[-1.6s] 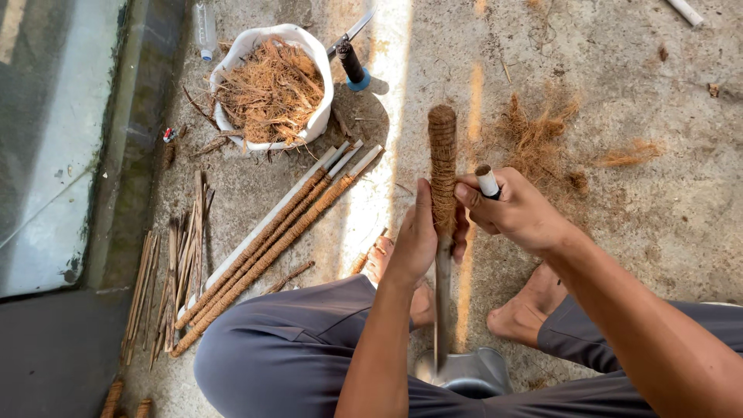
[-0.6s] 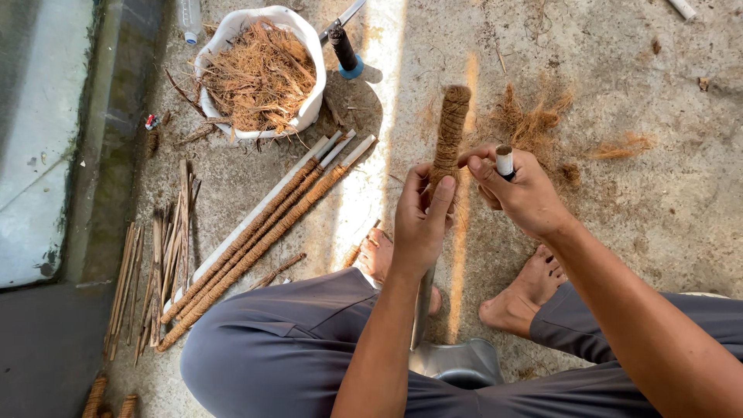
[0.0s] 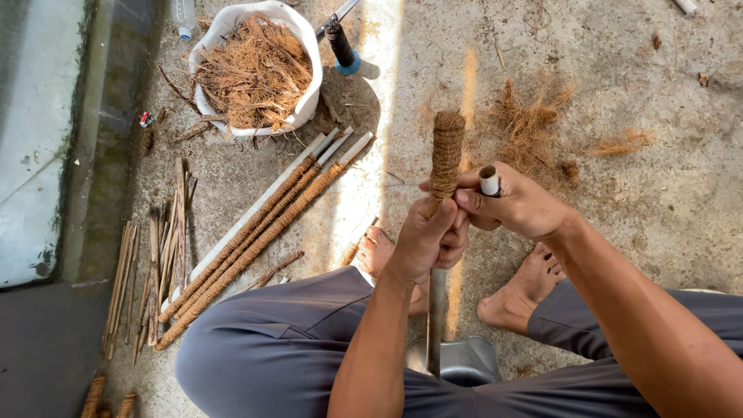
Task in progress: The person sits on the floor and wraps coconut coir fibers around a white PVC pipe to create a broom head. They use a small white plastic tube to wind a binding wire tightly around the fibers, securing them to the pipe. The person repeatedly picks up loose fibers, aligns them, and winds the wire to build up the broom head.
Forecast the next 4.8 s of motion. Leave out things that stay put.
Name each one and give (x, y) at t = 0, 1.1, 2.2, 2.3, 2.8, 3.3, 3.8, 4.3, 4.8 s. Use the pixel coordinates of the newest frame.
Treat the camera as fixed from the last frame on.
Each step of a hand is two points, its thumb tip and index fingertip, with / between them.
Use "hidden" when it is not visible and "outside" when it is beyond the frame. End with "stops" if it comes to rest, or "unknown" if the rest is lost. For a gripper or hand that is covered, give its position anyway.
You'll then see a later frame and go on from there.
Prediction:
pipe with coir-wrapped end: (441, 215) (439, 205) (449, 208) (450, 208) (432, 249) (449, 273) (518, 292) (513, 207) (494, 183)
small white wire-winding tube: (490, 181) (475, 189) (499, 171) (515, 162) (543, 223) (584, 259) (489, 180) (486, 117) (573, 258)
left hand: (443, 200)/(453, 225) (461, 170)/(458, 185) (476, 214)/(490, 180) (480, 210)/(502, 170) (459, 242)/(437, 259) (480, 282)/(449, 292) (566, 325)/(522, 321) (538, 222)/(514, 207) (531, 192)/(501, 202)
right hand: (458, 196)/(473, 215) (452, 183)/(460, 205) (469, 186)/(471, 209) (474, 179)/(470, 206) (503, 223)/(531, 258) (532, 245)/(578, 295) (489, 202)/(521, 214) (492, 138)/(565, 146) (538, 224)/(562, 256)

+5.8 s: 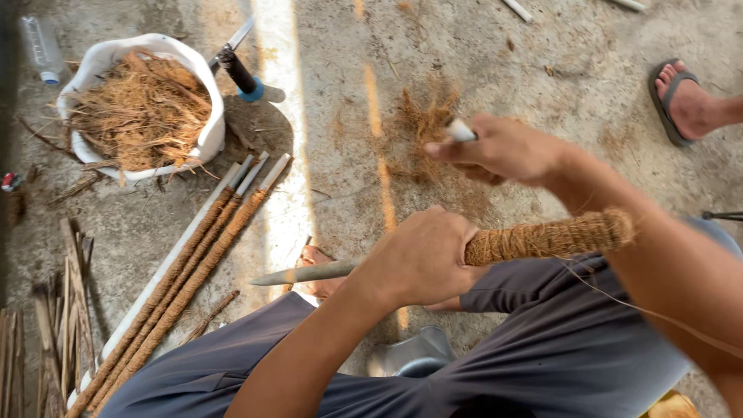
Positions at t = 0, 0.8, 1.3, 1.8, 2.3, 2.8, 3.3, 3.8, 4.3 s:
pipe with coir-wrapped end: (453, 252) (434, 209) (438, 205) (469, 245) (466, 243) (446, 213) (437, 212) (435, 216) (449, 248)
small white wire-winding tube: (460, 131) (480, 311) (553, 271) (517, 179) (427, 191) (489, 291) (507, 223) (501, 199) (414, 191)
left hand: (502, 269)/(447, 264) (460, 223)/(436, 228) (473, 218)/(442, 219) (497, 270)/(469, 275) (486, 256)/(477, 237) (484, 224)/(455, 236) (463, 232)/(455, 234) (458, 235)/(444, 234) (469, 269)/(458, 259)
right hand: (436, 152)/(473, 174) (461, 278)/(493, 285) (507, 244)/(519, 288) (480, 192)/(501, 216) (443, 202)/(465, 204) (462, 255)/(497, 275) (477, 216)/(490, 255) (472, 204)/(498, 228) (417, 217)/(450, 218)

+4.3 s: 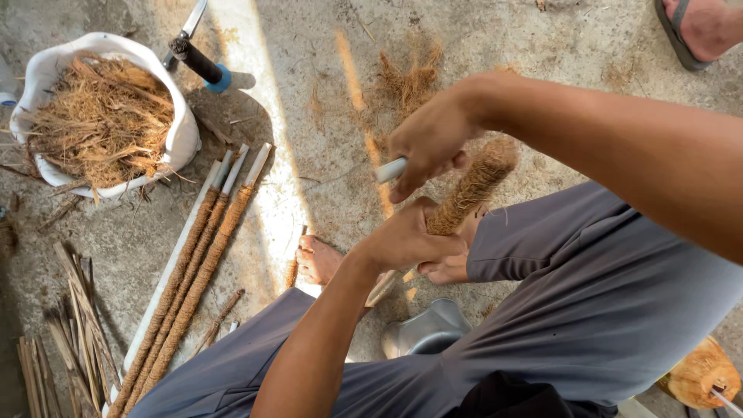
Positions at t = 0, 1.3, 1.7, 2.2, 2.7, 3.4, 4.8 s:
pipe with coir-wrapped end: (437, 225) (425, 175) (453, 217) (511, 101) (431, 167) (459, 239) (396, 189)
small white wire-winding tube: (391, 171) (567, 213) (500, 109) (390, 187) (523, 207) (433, 152) (446, 168)
left hand: (460, 245)/(447, 235) (467, 174)/(457, 192) (489, 239)/(457, 250) (464, 192)/(442, 166) (470, 178)/(445, 197) (477, 277)/(456, 268) (416, 211)/(423, 175)
right hand: (398, 200)/(434, 195) (514, 188)/(539, 232) (469, 132)/(506, 156) (418, 185)/(409, 173) (478, 189)/(509, 218) (420, 183)/(466, 184) (409, 190)/(396, 196)

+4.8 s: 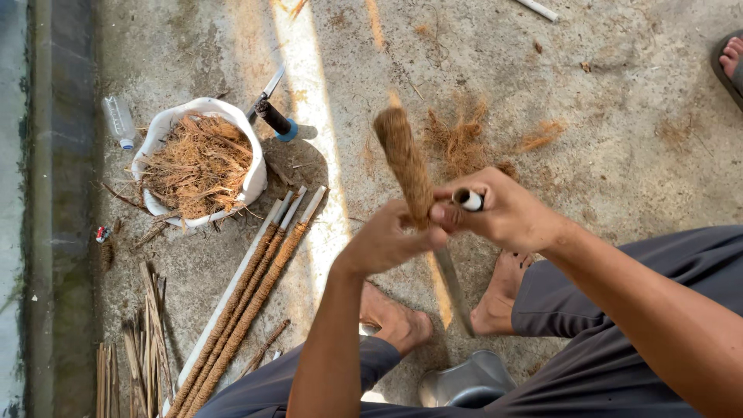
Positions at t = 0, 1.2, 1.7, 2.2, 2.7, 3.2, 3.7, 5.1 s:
pipe with coir-wrapped end: (425, 218) (644, 82) (651, 85) (660, 89) (418, 9) (398, 97) (497, 89) (533, 44)
small white wire-winding tube: (469, 200) hidden hidden hidden outside (428, 58) (518, 56) (601, 8)
tuft of loose coir fibers: (457, 135) (457, 135) (455, 138) (432, 115) (341, 6) (365, 74) (307, 27) (387, 63)
left hand: (442, 238)/(451, 208) (400, 183)/(400, 182) (460, 156)/(446, 164) (415, 124)/(413, 122) (313, 34)/(317, 30) (353, 44)/(356, 39) (304, 66)/(304, 65) (375, 87)/(368, 84)
right hand: (435, 218)/(425, 224) (628, 95)/(615, 105) unknown

